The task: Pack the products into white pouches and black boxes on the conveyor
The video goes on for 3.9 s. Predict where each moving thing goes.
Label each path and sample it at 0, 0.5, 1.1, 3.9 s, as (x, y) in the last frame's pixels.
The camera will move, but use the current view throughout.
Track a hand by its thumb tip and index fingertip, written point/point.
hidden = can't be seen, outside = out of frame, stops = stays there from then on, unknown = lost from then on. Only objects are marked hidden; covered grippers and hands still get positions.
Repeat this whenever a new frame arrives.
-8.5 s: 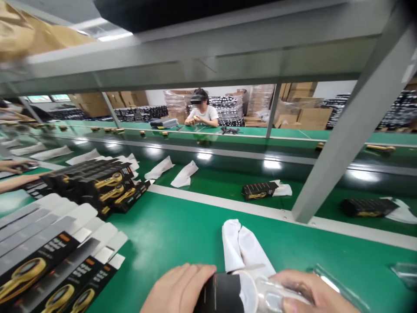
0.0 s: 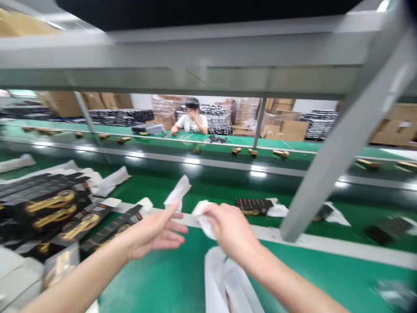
black product box: (114, 230) (114, 230) (114, 230) (228, 304)
product in white pouch: (206, 217) (193, 278) (224, 304) (262, 295)
clear plastic tray: hidden (313, 305) (305, 303) (262, 292)
left hand: (177, 206)/(182, 219) (207, 257)/(210, 249) (236, 277)/(229, 264) (213, 310)/(224, 268)
right hand: (209, 220)/(203, 217) outside outside (252, 307)/(250, 280)

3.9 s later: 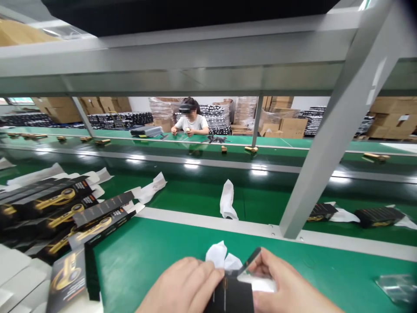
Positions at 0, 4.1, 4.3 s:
black product box: (228, 294) (250, 207) (250, 207)
black product box: (104, 213) outside (228, 312)
product in white pouch: (259, 284) (343, 212) (343, 212)
product in white pouch: (227, 200) hidden outside
left hand: (213, 300)/(223, 260) outside (214, 309)/(217, 260)

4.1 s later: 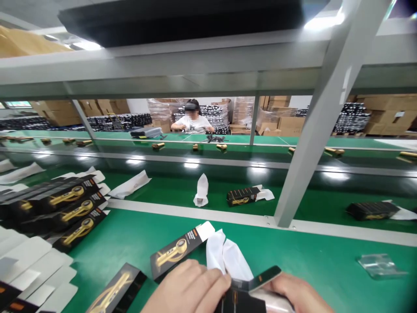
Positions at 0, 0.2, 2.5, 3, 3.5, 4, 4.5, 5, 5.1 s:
black product box: (238, 302) (223, 272) (221, 196) stops
product in white pouch: hidden (261, 269) (241, 188) stops
product in white pouch: (201, 190) (201, 190) hidden hidden (249, 263) (232, 255) (239, 274) (270, 256) (271, 253)
clear plastic tray: hidden hidden (334, 266) (313, 280) (302, 268) (322, 258) (248, 288) (278, 259) (279, 258)
left hand: outside/(237, 281) (214, 277)/(216, 241) unknown

